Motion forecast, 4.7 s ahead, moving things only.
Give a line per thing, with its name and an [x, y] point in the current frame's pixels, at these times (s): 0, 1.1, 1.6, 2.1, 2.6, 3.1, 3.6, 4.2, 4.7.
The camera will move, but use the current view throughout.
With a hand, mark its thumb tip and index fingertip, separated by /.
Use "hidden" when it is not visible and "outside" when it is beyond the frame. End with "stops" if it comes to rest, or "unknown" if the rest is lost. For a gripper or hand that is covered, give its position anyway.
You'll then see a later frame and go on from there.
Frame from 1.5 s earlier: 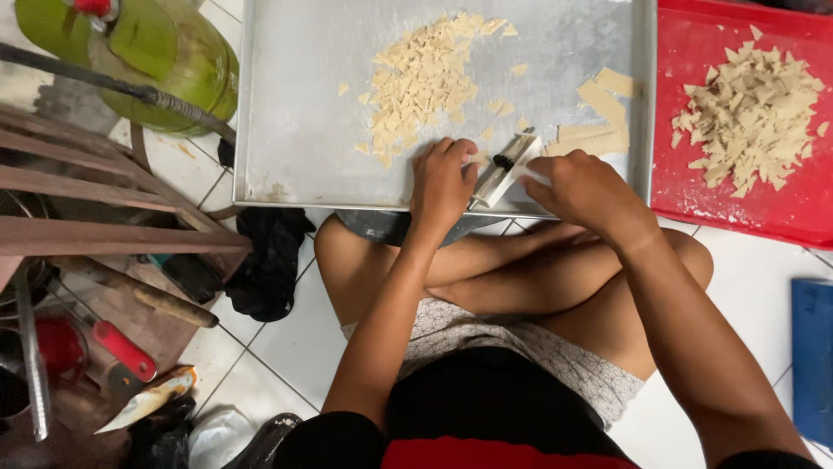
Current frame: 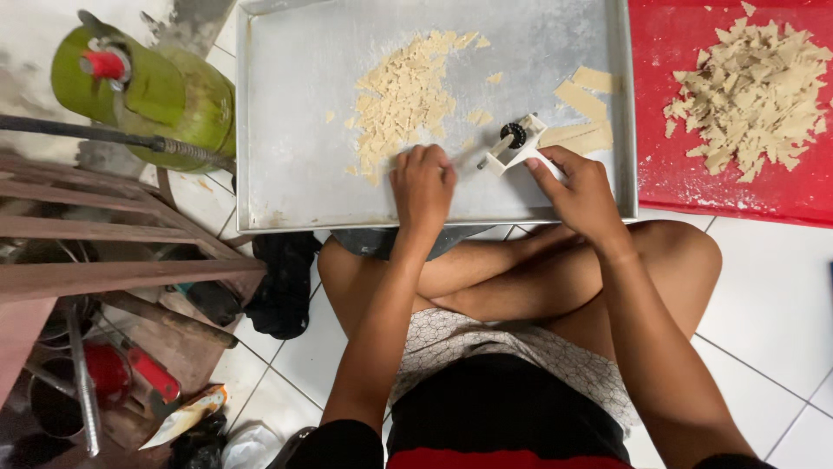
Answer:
white rolling dough cutter with black wheel: [515, 145] [634, 109] [648, 103] [617, 109] [601, 114] [587, 118] [528, 154] [500, 167] [490, 156]
short beige dough strip: [579, 100] [579, 100] [542, 111] [504, 122] [464, 133] [487, 156] [488, 156] [479, 158] [474, 165]
left hand: [449, 173]/[443, 169] [534, 151]/[518, 119] [599, 104]/[607, 66] [580, 90]/[576, 87] [456, 120]/[454, 121] [439, 179]/[439, 156] [478, 178]/[479, 149] [468, 177]/[471, 153] [458, 170]/[470, 152]
right hand: [532, 162]/[528, 161] [645, 136]/[622, 134] [659, 132]/[634, 129] [628, 137]/[611, 133] [616, 140]/[600, 138] [600, 145]/[589, 139] [543, 175]/[541, 165] [516, 184]/[526, 177] [500, 171]/[514, 165]

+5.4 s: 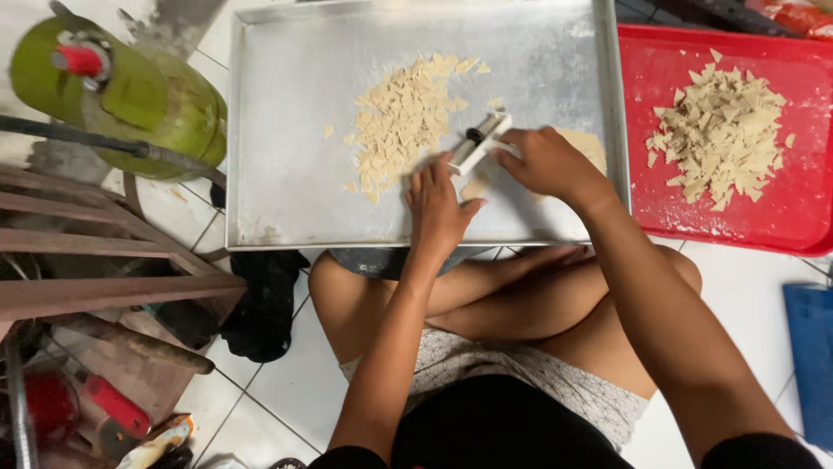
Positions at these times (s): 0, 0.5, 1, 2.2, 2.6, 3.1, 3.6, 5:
white rolling dough cutter with black wheel: [480, 142] [504, 191] [483, 176] [515, 185] [512, 196] [507, 193] stops
left hand: [482, 206]/[448, 157] [467, 198]/[469, 178] [453, 190]/[461, 175] [476, 194]/[458, 156] [473, 196]/[473, 168] [472, 195]/[458, 160] [465, 190]/[473, 175] [485, 191]/[469, 168]
right hand: [495, 153]/[498, 146] [524, 207]/[527, 198] [494, 191]/[502, 185] [537, 203]/[533, 193] [536, 214]/[536, 204] [528, 212]/[529, 205] [519, 209]/[522, 201] [531, 203]/[530, 193]

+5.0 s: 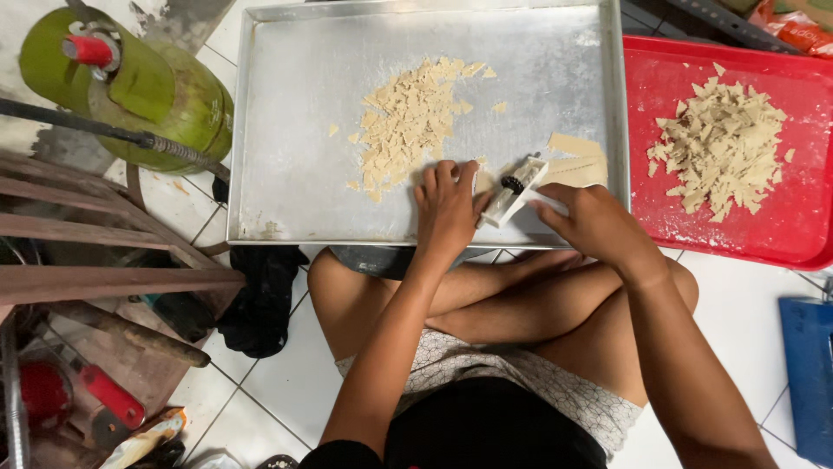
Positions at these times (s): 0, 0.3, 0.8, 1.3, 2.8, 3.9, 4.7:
white rolling dough cutter with black wheel: [514, 191] [512, 195] [495, 184] [466, 164] [506, 202] [505, 153] [498, 195]
left hand: [490, 194]/[474, 170] [473, 198]/[474, 168] [468, 194]/[471, 170] [437, 178]/[443, 154] [474, 206]/[471, 181] [478, 199]/[457, 182] [471, 197]/[469, 183]
right hand: [536, 207]/[534, 197] [535, 211]/[532, 200] [512, 199]/[513, 193] [480, 181]/[484, 175] [524, 220]/[526, 214] [525, 168]/[521, 173] [514, 210]/[517, 203]

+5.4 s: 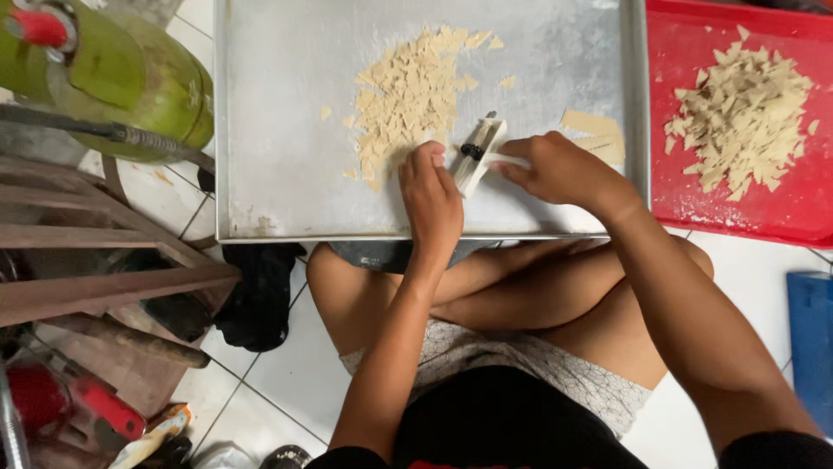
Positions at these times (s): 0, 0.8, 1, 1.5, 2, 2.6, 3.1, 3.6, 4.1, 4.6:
white rolling dough cutter with black wheel: [478, 155] [520, 196] [513, 191] [488, 167] [507, 148] [620, 137] [635, 135] [656, 128] [649, 131] [634, 132]
left hand: [438, 163]/[443, 151] [485, 186]/[481, 176] [476, 180]/[478, 171] [453, 164]/[457, 151] [447, 162]/[451, 151] [534, 193]/[541, 146] [576, 175]/[568, 159] [581, 141]/[607, 101] [598, 133]/[610, 125] [444, 155]/[439, 145]
right hand: [497, 169]/[499, 160] [548, 216]/[544, 206] [531, 207]/[532, 197] [499, 187]/[509, 182] [534, 159]/[528, 160] [639, 162]/[622, 154] [649, 163]/[633, 154] [668, 160]/[647, 154] [659, 159]/[639, 155] [650, 161]/[632, 153]

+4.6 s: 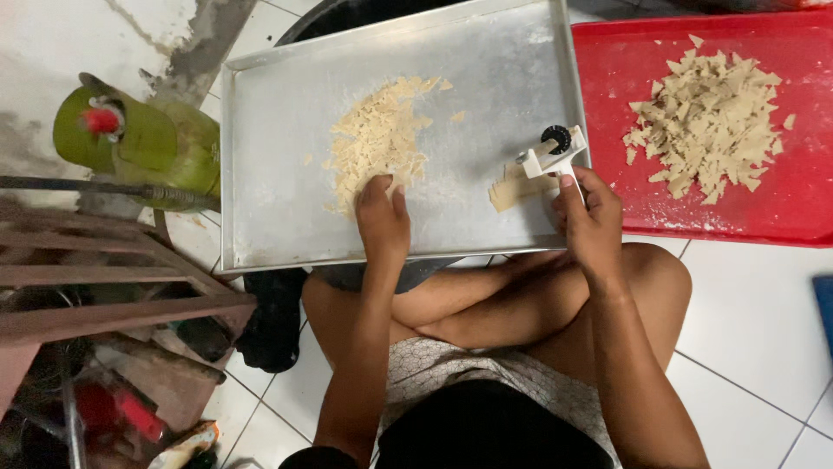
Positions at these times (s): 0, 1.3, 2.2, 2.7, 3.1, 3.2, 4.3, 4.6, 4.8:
white rolling dough cutter with black wheel: [553, 151] [465, 201] [424, 165] [444, 153] [437, 155] [440, 152] [464, 205] [462, 195] [455, 187]
short beige dough strip: hidden [439, 186] [412, 203] [440, 192] [437, 195] [438, 193] [439, 192] [432, 188] [426, 186]
left hand: [396, 188]/[390, 180] [433, 205]/[434, 181] [390, 197]/[389, 193] [440, 212]/[432, 187] [440, 210]/[435, 187] [439, 211]/[438, 182] [433, 205]/[435, 188] [425, 203]/[432, 189] [420, 200]/[428, 190]
right hand: [571, 176]/[557, 171] [480, 216]/[491, 207] [437, 176]/[448, 174] [457, 193]/[464, 171] [454, 195]/[459, 177] [456, 191]/[463, 173] [481, 222]/[489, 211] [470, 214]/[483, 202] [461, 203]/[474, 193]

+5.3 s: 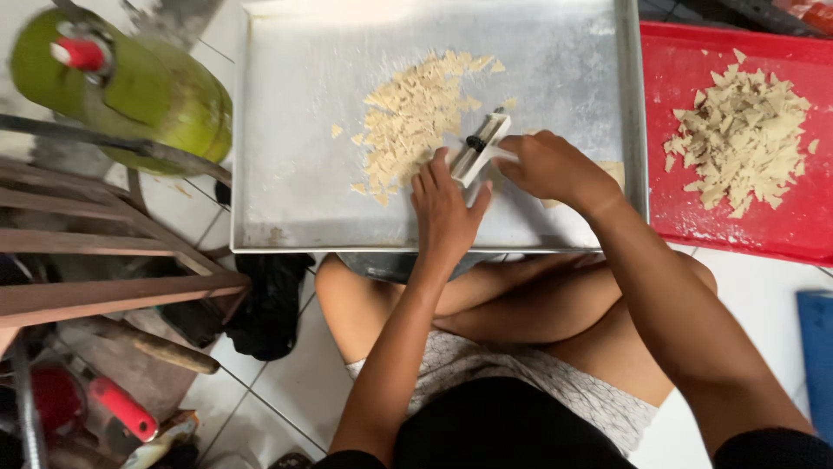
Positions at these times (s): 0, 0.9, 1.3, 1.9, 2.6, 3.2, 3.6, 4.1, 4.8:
white rolling dough cutter with black wheel: [479, 149] [527, 200] [513, 188] [486, 165] [533, 160] [526, 169] stops
left hand: [485, 183]/[444, 149] [483, 202]/[494, 178] [476, 203]/[494, 178] [455, 174]/[460, 157] [470, 194]/[469, 173] [476, 200]/[472, 175] [484, 206]/[475, 187] [483, 209]/[472, 194] [468, 204]/[468, 178]
right hand: [499, 163]/[499, 154] [547, 219]/[549, 210] [531, 205]/[535, 198] [504, 177]/[503, 172] [549, 187]/[553, 171] [542, 190]/[545, 180] [539, 194]/[544, 182] stops

